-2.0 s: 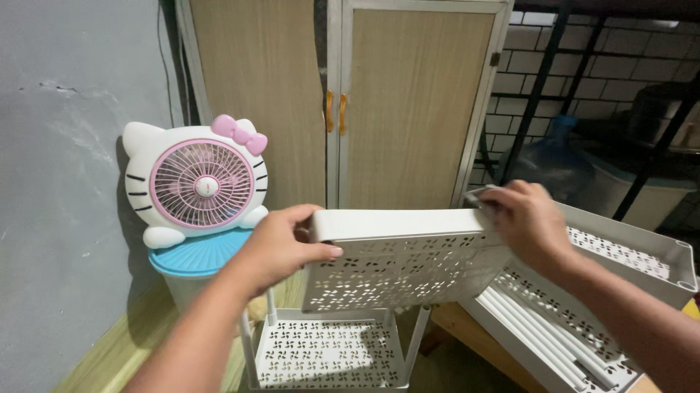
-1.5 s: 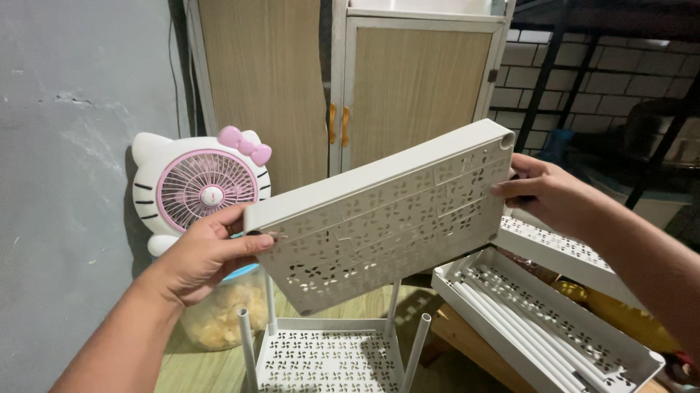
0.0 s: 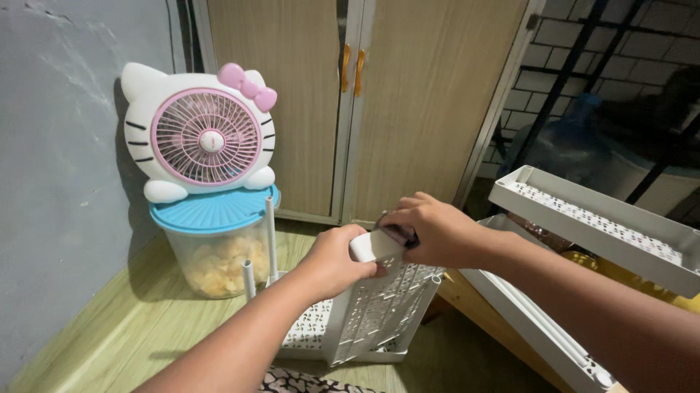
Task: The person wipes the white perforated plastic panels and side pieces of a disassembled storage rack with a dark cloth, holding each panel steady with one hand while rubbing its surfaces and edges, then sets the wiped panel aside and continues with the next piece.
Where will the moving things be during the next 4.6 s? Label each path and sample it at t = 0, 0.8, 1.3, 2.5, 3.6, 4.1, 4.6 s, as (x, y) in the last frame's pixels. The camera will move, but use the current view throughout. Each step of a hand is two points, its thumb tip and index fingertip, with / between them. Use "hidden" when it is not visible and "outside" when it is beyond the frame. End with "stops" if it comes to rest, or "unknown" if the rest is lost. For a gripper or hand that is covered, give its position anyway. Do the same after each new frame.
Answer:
white perforated rack tray: (385, 297) (391, 311) (391, 310) (386, 313) (386, 310) stops
dark grey cloth: (399, 234) (366, 254) (419, 234) (362, 268) (391, 246) (430, 236) (424, 236)
left hand: (380, 273)/(370, 249) (378, 277)/(359, 252) (377, 285)/(360, 263) (376, 286)/(364, 263) (376, 284)/(361, 266) (381, 282)/(355, 263) (380, 279)/(357, 255)
right hand: (412, 258)/(384, 227) (376, 267)/(368, 239) (424, 241)/(417, 230) (378, 276)/(357, 260) (399, 257)/(389, 247) (439, 240)/(430, 231) (429, 245)/(416, 238)

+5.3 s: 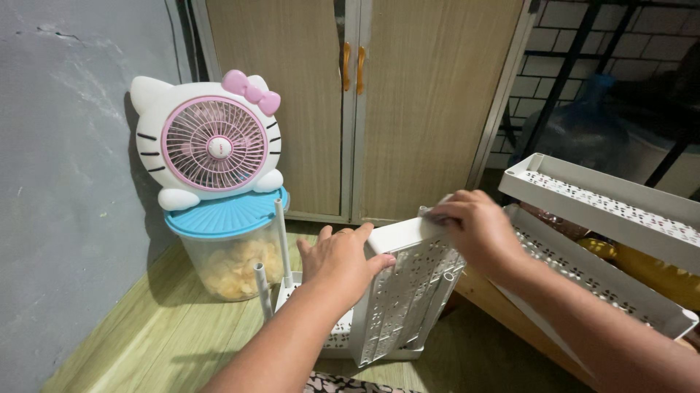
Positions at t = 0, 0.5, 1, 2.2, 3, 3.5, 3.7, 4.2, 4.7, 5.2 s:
dark grey cloth: (437, 214) (383, 230) (419, 217) (452, 211) (452, 211) (422, 220) (452, 215) (440, 230) (409, 244) (373, 253)
left hand: (395, 261)/(369, 230) (388, 261)/(369, 227) (390, 260)/(369, 231) (392, 261)/(371, 230) (392, 260)/(372, 234) (391, 261)/(371, 230) (393, 261)/(371, 230) (392, 261)/(371, 230) (390, 263)/(368, 228) (386, 264)/(375, 247)
right hand: (443, 222)/(431, 215) (397, 246)/(382, 234) (426, 234)/(415, 218) (463, 214)/(444, 205) (467, 221)/(448, 208) (435, 230)/(416, 219) (464, 219)/(446, 211) (443, 238)/(431, 226) (415, 250)/(406, 238) (390, 261)/(372, 256)

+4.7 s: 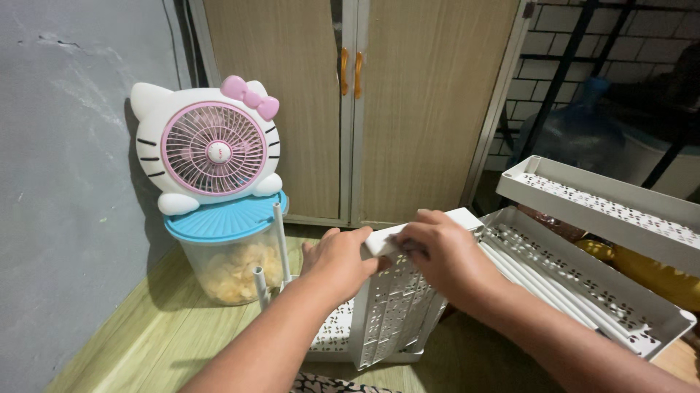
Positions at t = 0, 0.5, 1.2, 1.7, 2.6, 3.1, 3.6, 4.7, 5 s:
dark grey cloth: (406, 246) (370, 255) (378, 249) (450, 214) (482, 231) (439, 211) (457, 209) (445, 208) (464, 208)
left hand: (387, 265)/(366, 231) (383, 266)/(373, 250) (391, 268)/(374, 248) (390, 268)/(368, 242) (390, 269)/(369, 238) (387, 269)/(369, 251) (388, 270)/(368, 241) (387, 268)/(368, 244) (388, 269)/(369, 250)
right hand: (411, 252)/(403, 240) (387, 263)/(369, 258) (401, 246)/(383, 240) (452, 218)/(442, 210) (483, 211)/(471, 217) (427, 228)/(415, 219) (441, 235)/(437, 218) (431, 239)/(425, 219) (437, 237)/(441, 214)

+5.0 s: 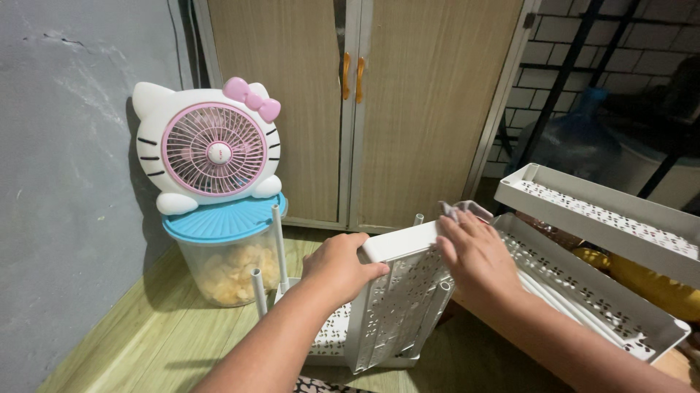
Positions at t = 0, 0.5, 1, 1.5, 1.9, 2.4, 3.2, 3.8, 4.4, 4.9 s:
white perforated rack tray: (400, 295) (398, 296) (397, 296) (400, 293) (398, 294) (402, 294) (401, 293) (402, 295) (389, 290) (368, 208)
dark grey cloth: (464, 213) (422, 217) (409, 223) (461, 212) (387, 232) (464, 214) (454, 215) (466, 214) (458, 213) (452, 181)
left hand: (387, 271)/(369, 252) (383, 271)/(368, 252) (383, 269)/(367, 245) (387, 270)/(368, 251) (376, 266)/(368, 245) (388, 270)/(368, 244) (388, 269)/(368, 241) (388, 271)/(369, 247) (366, 257)/(354, 239) (273, 169)/(283, 153)
right hand: (437, 240)/(441, 218) (411, 251)/(407, 227) (389, 266)/(393, 239) (443, 241)/(443, 215) (375, 285)/(371, 250) (435, 244)/(444, 217) (425, 246)/(431, 220) (445, 244)/(447, 214) (449, 248)/(447, 218) (425, 203)/(418, 175)

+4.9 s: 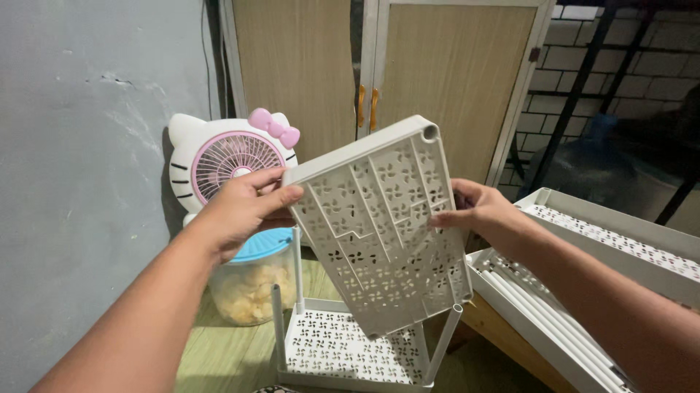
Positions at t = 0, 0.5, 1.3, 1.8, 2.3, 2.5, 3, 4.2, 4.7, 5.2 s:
white perforated rack tray: (381, 227) (381, 217) (420, 230) (423, 255) (412, 248) (430, 252) (439, 262) (417, 275) (420, 278) (414, 277)
dark grey cloth: (460, 202) (438, 173) (380, 171) (382, 199) (384, 204) (345, 227) (346, 197) (373, 178) (367, 179) (374, 175)
left hand: (296, 191)/(304, 176) (334, 215)/(320, 188) (338, 172)/(326, 204) (336, 195)/(338, 221) (329, 187)/(340, 221) (329, 188)/(343, 225) (328, 197)/(359, 225) (352, 188)/(348, 231) stops
right hand: (435, 223)/(428, 196) (422, 211)/(410, 174) (373, 198)/(370, 185) (391, 210)/(395, 191) (391, 219)/(375, 200) (361, 244)/(342, 225) (360, 215)/(348, 203) (377, 180)/(369, 170) (372, 182)/(373, 176) (371, 180)/(367, 171)

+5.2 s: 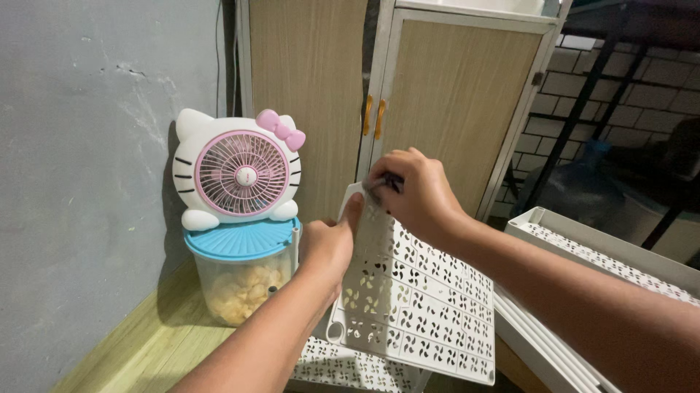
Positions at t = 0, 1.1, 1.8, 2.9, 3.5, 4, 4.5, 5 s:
white perforated rack tray: (413, 286) (413, 288) (413, 290) (409, 268) (427, 259) (422, 258) (425, 260) (433, 262)
dark grey cloth: (384, 183) (383, 187) (386, 188) (356, 202) (337, 207) (337, 206) (332, 205) (349, 193)
left hand: (360, 197)/(353, 238) (360, 196)/(356, 236) (364, 194)/(355, 239) (341, 193)/(345, 234) (321, 191)/(343, 220) (314, 192)/(339, 220) (318, 192)/(342, 217) (333, 201)/(343, 227)
right hand: (380, 188)/(377, 179) (381, 188)/(381, 177) (387, 186)/(389, 178) (366, 214)/(358, 200) (359, 226)/(348, 214) (360, 228)/(348, 215) (352, 225)/(340, 211) (368, 214)/(359, 206)

